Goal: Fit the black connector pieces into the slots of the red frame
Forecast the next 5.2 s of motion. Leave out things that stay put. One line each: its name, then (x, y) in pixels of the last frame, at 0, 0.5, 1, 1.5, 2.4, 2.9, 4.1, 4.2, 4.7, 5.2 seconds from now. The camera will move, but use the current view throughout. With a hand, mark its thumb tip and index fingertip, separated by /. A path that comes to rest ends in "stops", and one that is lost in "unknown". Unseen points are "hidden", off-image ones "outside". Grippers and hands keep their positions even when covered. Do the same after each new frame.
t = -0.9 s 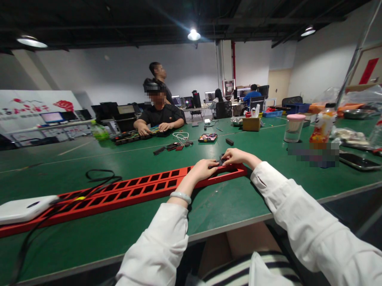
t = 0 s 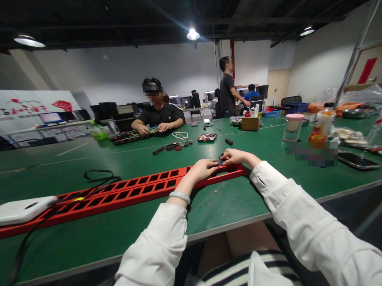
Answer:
black connector piece: (220, 160) (220, 161) (220, 162) (220, 162) (219, 162) (212, 164) (207, 165) (207, 165) hidden hidden
black connector piece: hidden hidden hidden hidden hidden (216, 155) (209, 172) stops
left hand: (218, 168)/(219, 165) (218, 169)/(220, 164) (218, 168)/(220, 164) (218, 169)/(219, 165) (217, 168)/(219, 164) (212, 170)/(212, 164) (209, 170)/(210, 167) stops
right hand: (224, 165)/(221, 161) (224, 165)/(221, 161) (221, 157)/(222, 161) (220, 158)/(219, 159) (220, 156)/(215, 156) (217, 159)/(213, 151) (210, 179)/(209, 172) stops

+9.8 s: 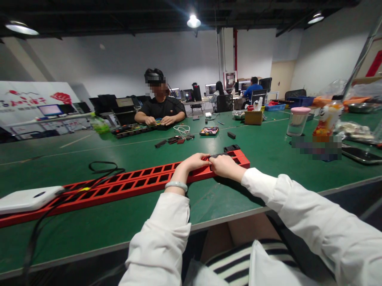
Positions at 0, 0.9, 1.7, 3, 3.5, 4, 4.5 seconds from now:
left hand: (212, 164)/(211, 156) (212, 163)/(214, 158) (212, 163)/(213, 157) (220, 163)/(212, 153) stops
right hand: (212, 165)/(213, 164) (228, 148)/(226, 148) (226, 149)/(224, 149) (225, 149)/(224, 148) (225, 160)/(225, 156) (228, 163)/(228, 156) (228, 163)/(228, 156)

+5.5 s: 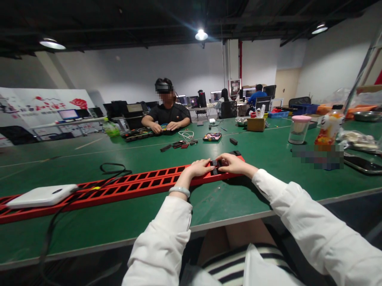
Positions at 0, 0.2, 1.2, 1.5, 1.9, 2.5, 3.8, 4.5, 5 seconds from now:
right hand: (220, 170)/(217, 162) (218, 174)/(216, 166) (219, 175)/(215, 167) (219, 175)/(215, 168) (218, 175)/(218, 169) (217, 173)/(219, 174) (228, 156)/(227, 160) (223, 157)/(225, 159) (226, 151)/(221, 148)

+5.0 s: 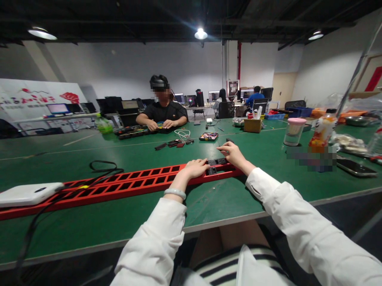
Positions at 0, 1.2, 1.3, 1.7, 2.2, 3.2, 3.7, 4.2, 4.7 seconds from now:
black connector piece: (224, 153) (217, 164) (217, 165) (214, 171) stops
right hand: (222, 151)/(217, 148) (217, 170)/(216, 163) (218, 172)/(216, 164) (217, 173)/(217, 166) (217, 173)/(216, 167) (217, 175)/(215, 168) stops

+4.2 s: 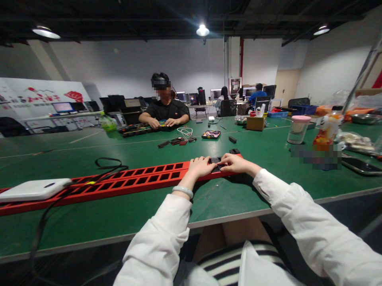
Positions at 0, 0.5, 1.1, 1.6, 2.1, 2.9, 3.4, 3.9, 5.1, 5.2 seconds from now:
black connector piece: hidden hidden (233, 151) hidden hidden hidden (227, 151) (226, 163) stops
right hand: (221, 171)/(217, 165) (222, 170)/(217, 168) (236, 149)/(233, 148) (231, 151)/(228, 152) (229, 152)/(227, 152) (231, 150)/(228, 150) (230, 156)/(224, 149) (225, 171)/(226, 164) (223, 170)/(224, 167) (223, 170)/(224, 167)

